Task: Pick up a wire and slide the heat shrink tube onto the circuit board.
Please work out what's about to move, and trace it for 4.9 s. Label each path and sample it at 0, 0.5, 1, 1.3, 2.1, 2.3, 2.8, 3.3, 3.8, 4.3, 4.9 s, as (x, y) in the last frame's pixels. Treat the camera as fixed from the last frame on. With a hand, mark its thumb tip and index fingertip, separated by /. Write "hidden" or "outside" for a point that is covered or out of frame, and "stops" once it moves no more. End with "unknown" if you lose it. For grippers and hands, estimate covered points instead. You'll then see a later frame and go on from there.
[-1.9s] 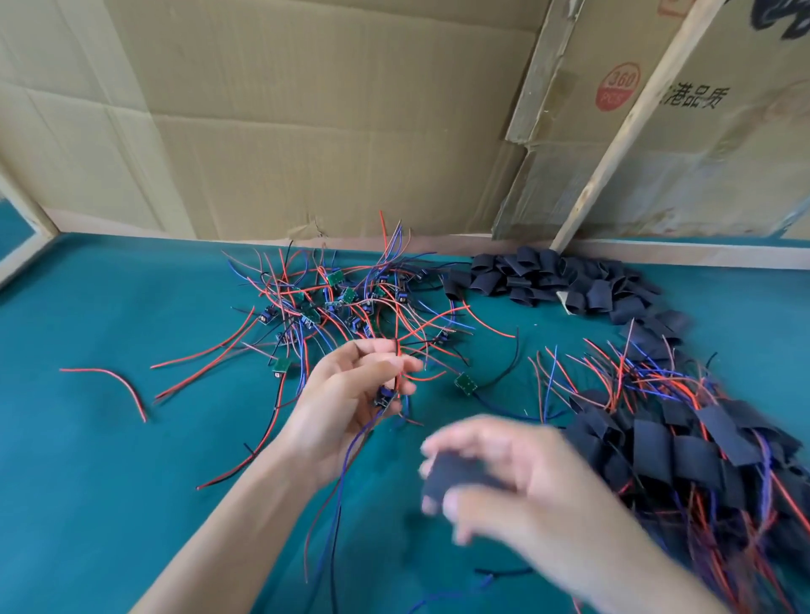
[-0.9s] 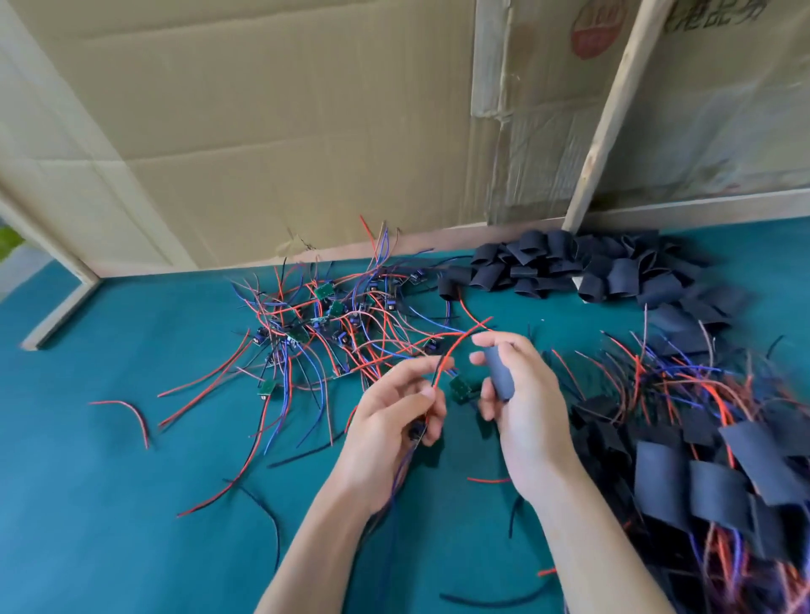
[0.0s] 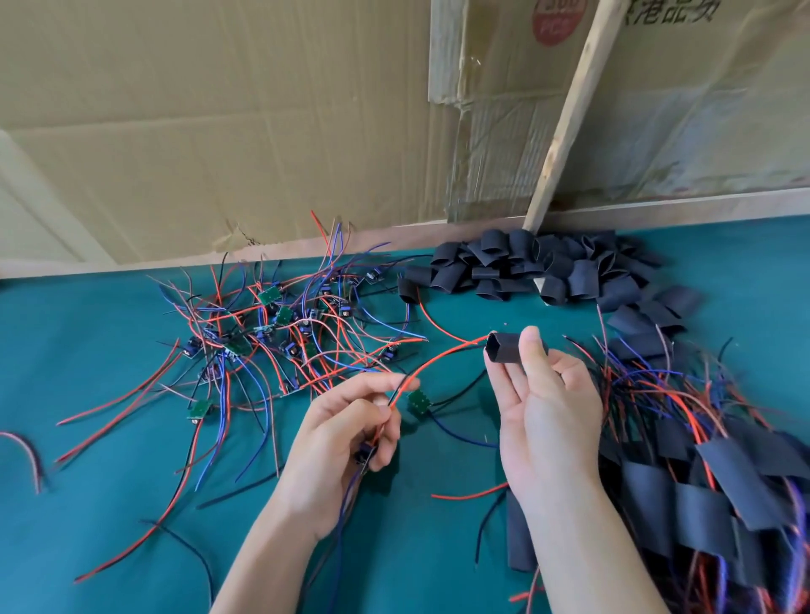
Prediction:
black heat shrink tube: (505, 347) (504, 344) (446, 367) (425, 385) (387, 407) (381, 408) (380, 411) (553, 409) (651, 491) stops
circuit board with wires: (367, 448) (366, 448) (380, 455) (385, 444) (364, 435) (362, 437) (370, 422) (553, 417) (651, 491) stops
circuit board with wires: (419, 404) (419, 404) (419, 404) (419, 404) (419, 404) (419, 404) (419, 404) (419, 404) (413, 372) (403, 325) (376, 453)
left hand: (387, 416)/(411, 395) (385, 415)/(409, 392) (407, 418)/(418, 383) (408, 411)/(408, 390) (365, 458)/(358, 431) (366, 458)/(359, 436) (363, 454)/(355, 418) (341, 440)/(350, 422) (356, 448)/(362, 427) (346, 447)/(372, 429) (358, 432)/(378, 433)
right hand: (529, 331)/(532, 347) (529, 328)/(531, 346) (447, 352)/(483, 343) (424, 371)/(453, 337) (373, 405)/(403, 368) (364, 415)/(400, 373) (371, 421)/(393, 389) (542, 367)/(519, 349) (386, 413)/(406, 383) (365, 308)/(345, 310) (386, 392)/(388, 393)

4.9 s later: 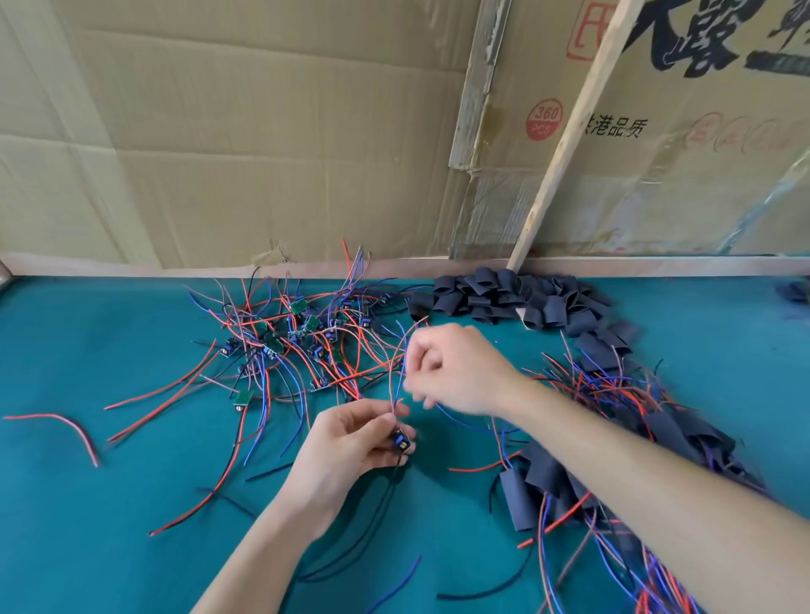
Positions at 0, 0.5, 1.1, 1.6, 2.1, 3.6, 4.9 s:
circuit board with wires: (400, 439) (401, 442) (386, 454) (387, 464) (367, 460) (384, 472) (393, 455)
black heat shrink tube: hidden hidden (406, 421) (450, 423) (479, 391) (498, 380) (497, 387)
left hand: (389, 419)/(408, 419) (389, 422)/(405, 426) (372, 434)/(389, 437) (399, 413)/(416, 435) (378, 399)/(392, 418) (412, 426)/(425, 441) (416, 440)/(437, 447)
right hand: (415, 385)/(419, 384) (515, 330)/(507, 320) (399, 443)/(401, 404) (448, 433)/(465, 411) (483, 381)/(497, 372) (513, 369)/(519, 379) (518, 363)/(517, 372)

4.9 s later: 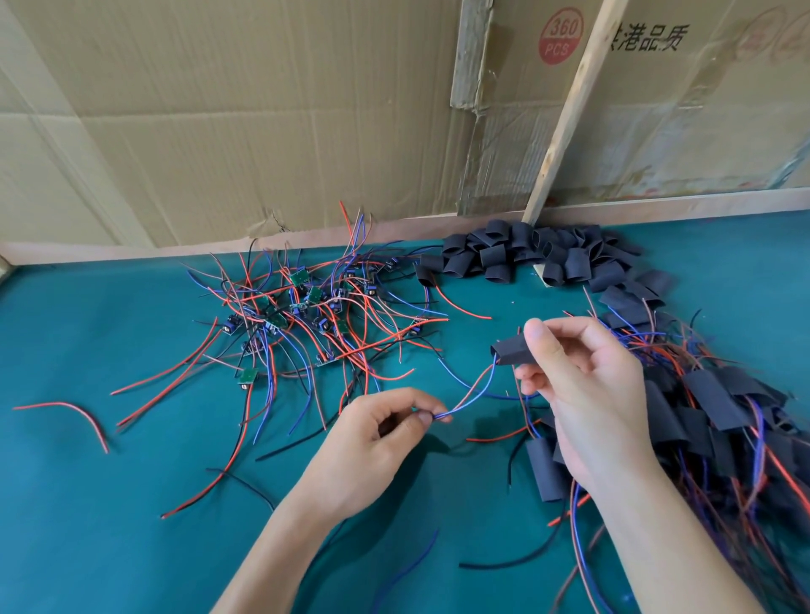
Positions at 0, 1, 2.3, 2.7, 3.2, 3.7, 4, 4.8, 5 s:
circuit board with wires: (402, 428) (404, 454) (437, 421) (437, 425) (442, 409) (443, 413) (446, 388) (655, 411) (655, 411)
black heat shrink tube: (513, 351) (453, 391) (458, 400) (458, 411) (453, 402) (448, 410) (447, 383) (655, 411) (655, 411)
left hand: (426, 412)/(450, 418) (433, 410)/(428, 411) (433, 435)/(424, 429) (436, 434)/(428, 430) (433, 409)/(423, 397) (432, 417)/(433, 407) (439, 422)/(437, 422) (415, 402)/(420, 392) (416, 403)/(420, 394)
right hand: (535, 323)/(535, 334) (459, 380)/(469, 368) (456, 373)/(484, 387) (450, 373)/(488, 401) (465, 350)/(476, 396) (456, 352)/(468, 400) (437, 381)/(437, 374) (419, 352)/(434, 335) (425, 348)/(444, 336)

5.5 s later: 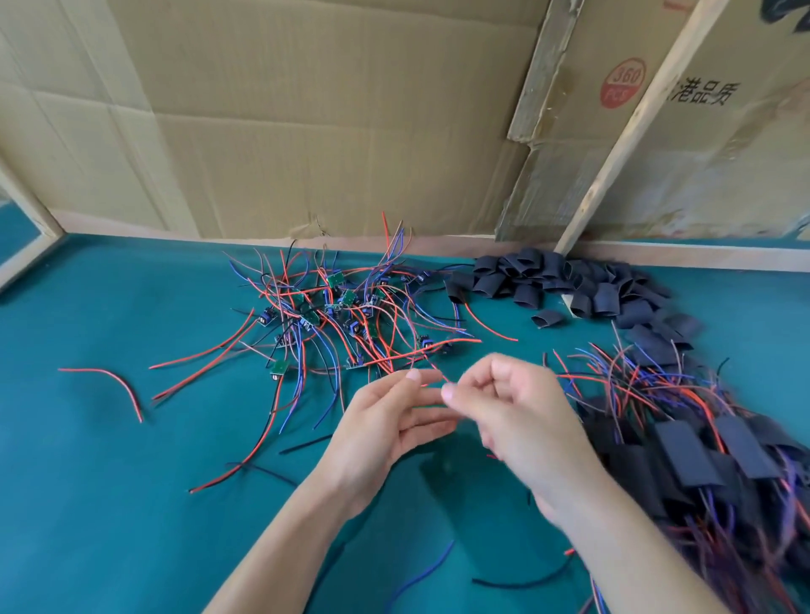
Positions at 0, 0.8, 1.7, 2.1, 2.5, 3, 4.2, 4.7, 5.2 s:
circuit board with wires: (415, 357) (437, 389) (456, 452) (443, 452) (423, 465) (417, 474) (415, 474) (417, 475) (462, 452)
black heat shrink tube: (548, 319) (548, 319) (517, 365) (484, 416) (446, 425) (511, 384) (524, 372) (489, 392) (545, 368)
left hand: (417, 373)/(445, 379) (430, 393)/(450, 380) (464, 428)/(457, 416) (456, 437)/(466, 377) (442, 417)/(454, 393) (450, 408)/(456, 381) (443, 410)/(460, 379) (441, 401)/(466, 385) (465, 450)/(473, 438)
right hand: (440, 391)/(460, 403) (494, 464)/(488, 453) (504, 352)/(514, 360) (490, 376)/(502, 428) (428, 428)/(469, 438) (501, 377)/(539, 405) (531, 369)/(523, 364) (491, 390)/(494, 383) (546, 366)/(552, 361)

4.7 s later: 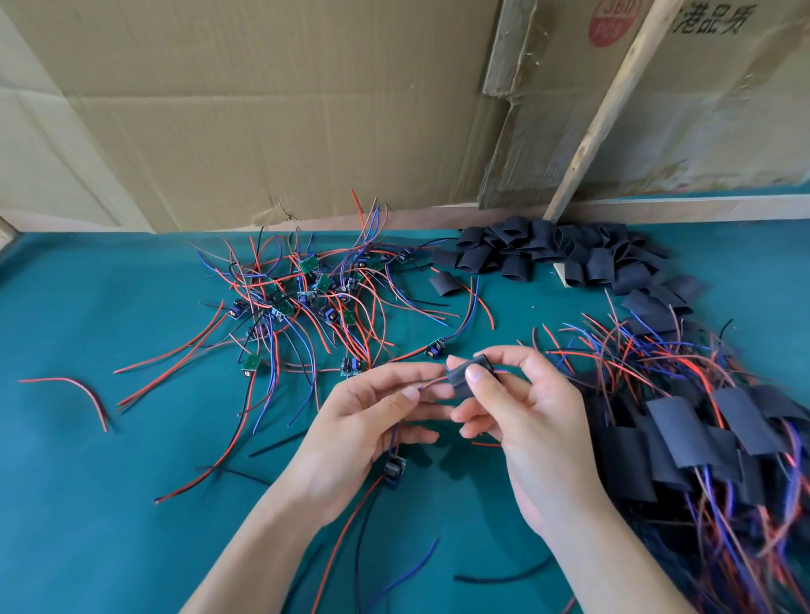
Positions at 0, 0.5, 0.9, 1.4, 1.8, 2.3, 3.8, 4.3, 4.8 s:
circuit board with wires: (394, 468) (440, 441) (436, 419) (434, 413) (440, 399) (573, 399) hidden hidden hidden
black heat shrink tube: (470, 375) (528, 345) (455, 386) (456, 393) (447, 395) (573, 398) hidden hidden hidden
circuit board with wires: (437, 349) (437, 349) (437, 349) (437, 349) (437, 349) (437, 349) (416, 403) (416, 426) (413, 426)
black heat shrink tube: (444, 284) (444, 284) (444, 284) (444, 284) (444, 284) (444, 284) (444, 284) (433, 282) (424, 320)
loose red wire: (486, 308) (486, 308) (486, 308) (486, 308) (486, 308) (486, 308) (486, 308) (450, 284) (432, 273)
left hand: (417, 388)/(444, 369) (444, 439)/(453, 425) (437, 415)/(443, 404) (427, 411)/(427, 382) (426, 410)/(421, 381) (439, 424)/(446, 406) (406, 376)/(435, 397) (411, 398)/(429, 388) (415, 392)/(421, 396)
right hand: (472, 372)/(474, 365) (529, 343)/(535, 337) (452, 386)/(458, 365) (461, 397)/(454, 369) (441, 405)/(436, 379) (546, 369)/(533, 358) (412, 389)/(421, 396) (428, 295)/(423, 284) (460, 289)/(445, 286)

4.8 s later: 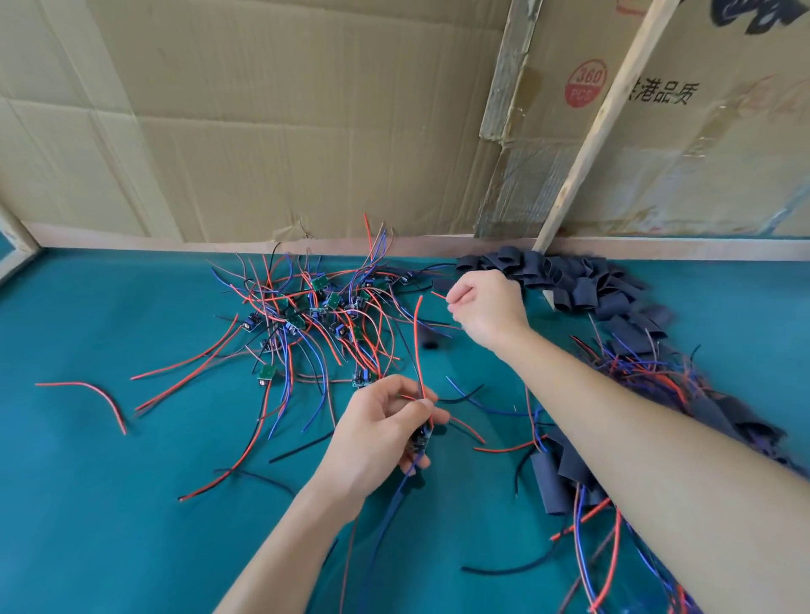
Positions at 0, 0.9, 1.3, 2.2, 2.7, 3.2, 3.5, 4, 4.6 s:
circuit board with wires: (420, 434) (410, 430) (415, 444) (432, 442) (425, 441) (417, 434) (447, 431) (451, 410) (448, 413)
black heat shrink tube: (428, 338) (434, 376) (436, 416) (515, 342) (511, 345) (487, 365) (469, 387) (474, 386) (468, 394)
loose red wire: (439, 295) (470, 312) stops
left hand: (423, 402)/(428, 406) (408, 397)/(408, 403) (422, 409)/(420, 412) (439, 427)/(448, 433) (444, 432)/(453, 432) (443, 417)/(453, 417) (477, 422)/(460, 407) (452, 430)/(442, 404) (447, 422)/(453, 402)
right hand: (461, 311)/(448, 308) (430, 397)/(421, 361) (432, 399)/(436, 366) (535, 333)/(550, 331) (527, 334)/(547, 328) (488, 359)/(526, 326) (472, 373)/(500, 355) (477, 377)/(499, 360) (473, 384)/(483, 363)

